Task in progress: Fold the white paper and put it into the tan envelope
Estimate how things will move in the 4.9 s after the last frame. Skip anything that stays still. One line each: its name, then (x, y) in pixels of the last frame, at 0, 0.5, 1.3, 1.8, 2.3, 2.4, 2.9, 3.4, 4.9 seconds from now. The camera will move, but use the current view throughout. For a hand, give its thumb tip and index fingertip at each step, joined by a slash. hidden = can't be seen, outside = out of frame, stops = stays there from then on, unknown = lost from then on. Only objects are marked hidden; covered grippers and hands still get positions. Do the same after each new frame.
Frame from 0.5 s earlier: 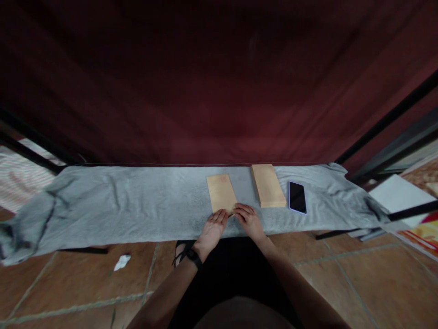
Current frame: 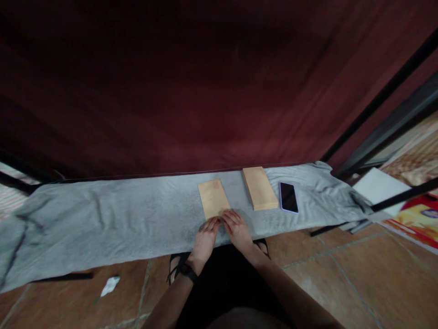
left hand: (212, 232)/(221, 222) (212, 238)/(214, 225) (210, 234)/(211, 226) (214, 217)/(212, 205) (224, 223)/(227, 213) (225, 228)/(226, 216) (225, 234)/(229, 219) (222, 238)/(220, 222) (225, 189)/(225, 181)
right hand: (225, 225)/(220, 217) (232, 229)/(229, 217) (223, 234)/(220, 221) (222, 224)/(221, 214) unknown

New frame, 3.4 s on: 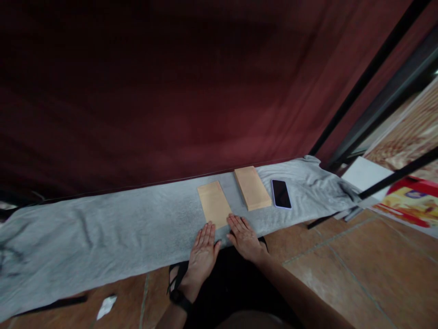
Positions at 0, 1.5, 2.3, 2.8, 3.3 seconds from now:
tan paper envelope: (216, 205) (216, 205) (216, 205) (215, 205) (226, 188)
left hand: (218, 243)/(215, 227) (218, 192)/(218, 184) (222, 236)/(219, 222) (209, 221)/(209, 218) (221, 209)/(218, 205)
right hand: (229, 235)/(227, 219) (231, 233)/(229, 218) (232, 232)/(229, 218) (230, 231)/(228, 218) (248, 230)/(243, 217)

